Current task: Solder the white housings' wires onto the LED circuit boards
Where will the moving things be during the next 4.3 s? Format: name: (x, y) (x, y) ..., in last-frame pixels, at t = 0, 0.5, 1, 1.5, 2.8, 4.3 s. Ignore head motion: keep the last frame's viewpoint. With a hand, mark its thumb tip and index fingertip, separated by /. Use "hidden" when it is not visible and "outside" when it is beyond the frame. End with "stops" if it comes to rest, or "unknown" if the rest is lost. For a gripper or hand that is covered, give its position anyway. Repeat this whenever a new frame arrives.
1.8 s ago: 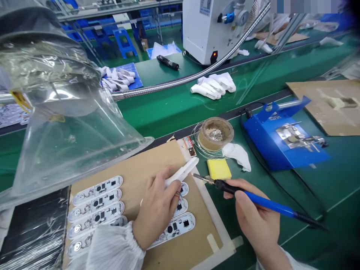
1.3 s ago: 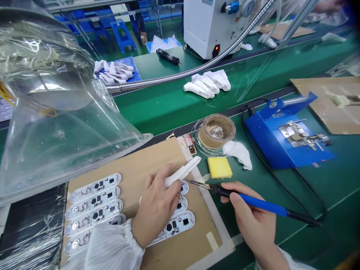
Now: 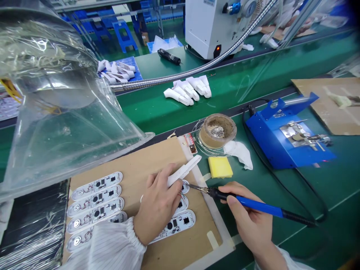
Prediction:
blue soldering iron: (249, 202) (248, 202) (247, 202) (250, 203) (262, 211) (256, 211)
left hand: (172, 187)/(179, 189) (172, 187)/(179, 189) (173, 186)/(178, 189) (173, 186)/(178, 189) (178, 185)/(181, 191) (180, 186)/(181, 191)
right hand: (226, 195)/(220, 192) (227, 193)/(222, 190) (225, 195)/(220, 190) (227, 194)/(222, 189) (237, 199)/(231, 196) (232, 200)/(226, 197)

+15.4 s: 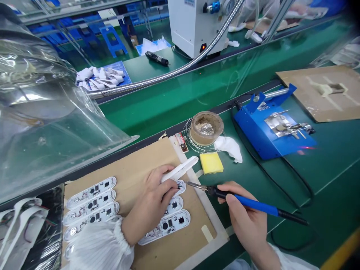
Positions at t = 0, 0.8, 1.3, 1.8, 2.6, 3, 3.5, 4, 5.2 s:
blue soldering iron: (246, 201) (250, 211) (250, 212) (261, 212) (251, 217) (243, 210) (206, 194) (190, 233) hidden
white plastic housing with wires: (180, 170) (184, 169) (184, 169) (184, 171) (149, 171) (65, 149) hidden hidden hidden
oval white LED circuit board: (174, 190) (174, 190) (174, 190) (174, 190) (157, 184) (95, 151) hidden hidden hidden
left hand: (173, 185)/(177, 191) (178, 185)/(180, 191) (178, 185)/(179, 191) (178, 185)/(180, 191) (150, 179)/(159, 178) (74, 167)/(81, 157) (50, 241)/(67, 221) outside/(102, 263) (13, 245)/(27, 246)
right hand: (226, 194)/(220, 190) (227, 202)/(222, 199) (226, 204)/(221, 200) (238, 199)/(232, 194) (238, 206)/(231, 199) (232, 203)/(227, 195) (184, 185)/(180, 169) (177, 228)/(166, 212) unknown

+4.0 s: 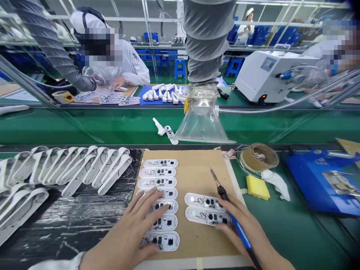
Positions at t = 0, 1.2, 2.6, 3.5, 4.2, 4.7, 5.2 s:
blue soldering iron: (236, 224) hidden (234, 198) (250, 208) (253, 215) (281, 216) (292, 218)
white plastic housing with wires: hidden hidden (202, 198) (222, 182) (219, 194) (217, 169) (216, 167)
oval white LED circuit board: (206, 202) hidden (210, 186) stops
oval white LED circuit board: (208, 217) hidden (201, 202) stops
left hand: (154, 236)/(168, 207) (122, 165)/(124, 171) (197, 198)/(199, 205) (214, 186)/(214, 193) (232, 196)/(216, 201) (211, 179)/(211, 185) (213, 180)/(214, 185)

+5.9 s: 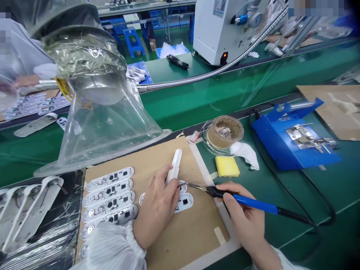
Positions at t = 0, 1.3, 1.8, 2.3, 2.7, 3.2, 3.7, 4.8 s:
blue soldering iron: (247, 201) (246, 203) (243, 202) (243, 204) (248, 205) (256, 202) (255, 201) (257, 209)
right hand: (223, 190)/(217, 189) (222, 195)/(216, 192) (221, 194)/(214, 191) (220, 195)/(214, 191) (224, 193)/(218, 190) (232, 191)/(226, 187) (234, 192)/(227, 187) (234, 198)/(227, 194)

